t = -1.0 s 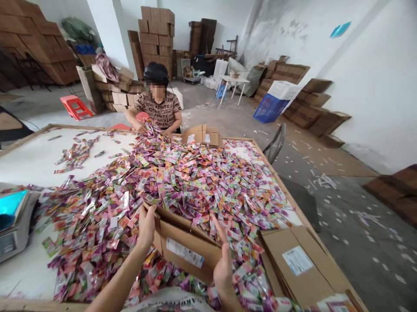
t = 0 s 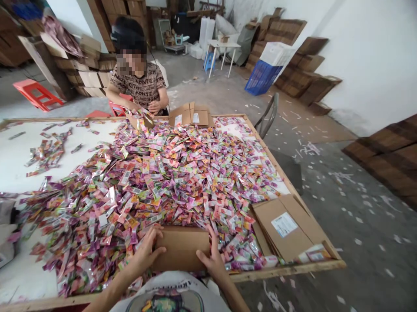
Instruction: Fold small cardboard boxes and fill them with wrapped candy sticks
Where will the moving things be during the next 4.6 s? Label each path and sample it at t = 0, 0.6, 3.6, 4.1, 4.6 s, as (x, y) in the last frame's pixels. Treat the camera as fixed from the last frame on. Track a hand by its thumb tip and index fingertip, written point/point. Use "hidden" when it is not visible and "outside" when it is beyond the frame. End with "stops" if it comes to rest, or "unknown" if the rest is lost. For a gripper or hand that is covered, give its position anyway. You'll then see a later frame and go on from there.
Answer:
small cardboard box with white label: (181, 249) (188, 248) (107, 196) (63, 228) (93, 215)
handful of wrapped candy sticks: hidden hidden hidden (147, 195) (131, 165)
left hand: (162, 246)/(163, 239) (178, 270)/(189, 242) (79, 223)/(98, 210) (27, 270)/(40, 254) (76, 240)/(84, 227)
right hand: (201, 249)/(202, 234) (204, 233)/(206, 225) (147, 231)/(136, 229) (145, 202)/(141, 194) (134, 163)/(137, 157)

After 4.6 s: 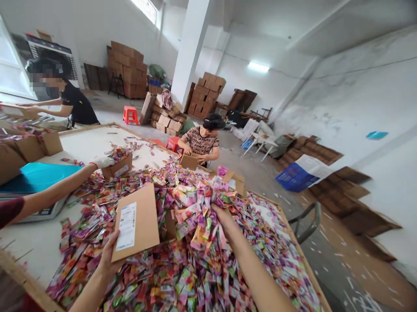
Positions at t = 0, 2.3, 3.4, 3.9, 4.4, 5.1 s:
small cardboard box with white label: (140, 221) (59, 267) hidden hidden (96, 257) (96, 257)
small cardboard box with white label: hidden hidden outside outside outside (193, 310)
left hand: (124, 235)/(125, 227) (41, 275)/(30, 271) unknown
right hand: (209, 203)/(208, 197) (71, 251)/(102, 226) outside unknown

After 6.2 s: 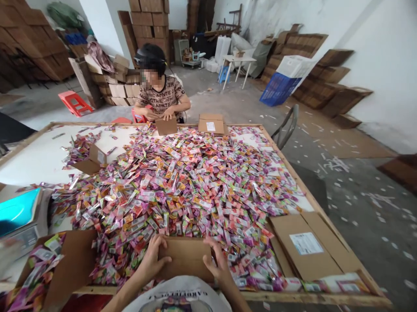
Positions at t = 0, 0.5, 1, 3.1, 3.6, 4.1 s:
small cardboard box with white label: (184, 257) (187, 258) (187, 255) (141, 213) (133, 204) (126, 197)
left hand: (171, 258)/(167, 248) (167, 252)/(182, 247) (170, 246)/(178, 254) (125, 221)/(126, 217) unknown
right hand: (206, 254)/(203, 245) (203, 252)/(204, 240) (200, 257)/(208, 232) unknown

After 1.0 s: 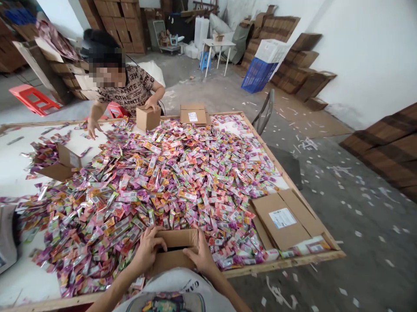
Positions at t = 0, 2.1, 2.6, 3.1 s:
small cardboard box with white label: (175, 249) (122, 216) (112, 208) (103, 201)
left hand: (156, 243)/(165, 249) (103, 227)/(106, 223) unknown

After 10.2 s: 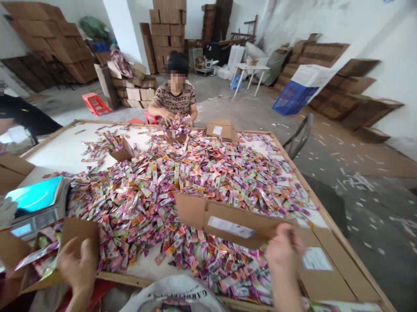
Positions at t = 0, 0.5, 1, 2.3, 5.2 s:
small cardboard box with white label: hidden (183, 248) (184, 258) (186, 253) hidden

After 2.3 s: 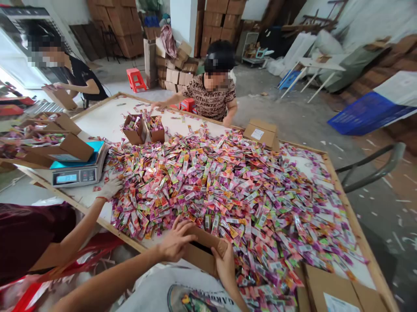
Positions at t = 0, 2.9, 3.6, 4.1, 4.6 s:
small cardboard box with white label: (203, 250) hidden (149, 192) (143, 198) (138, 204)
right hand: (214, 244)/(220, 238) (154, 167)/(152, 153) (146, 185)/(146, 182) (160, 182)/(158, 176) (182, 204)/(175, 197)

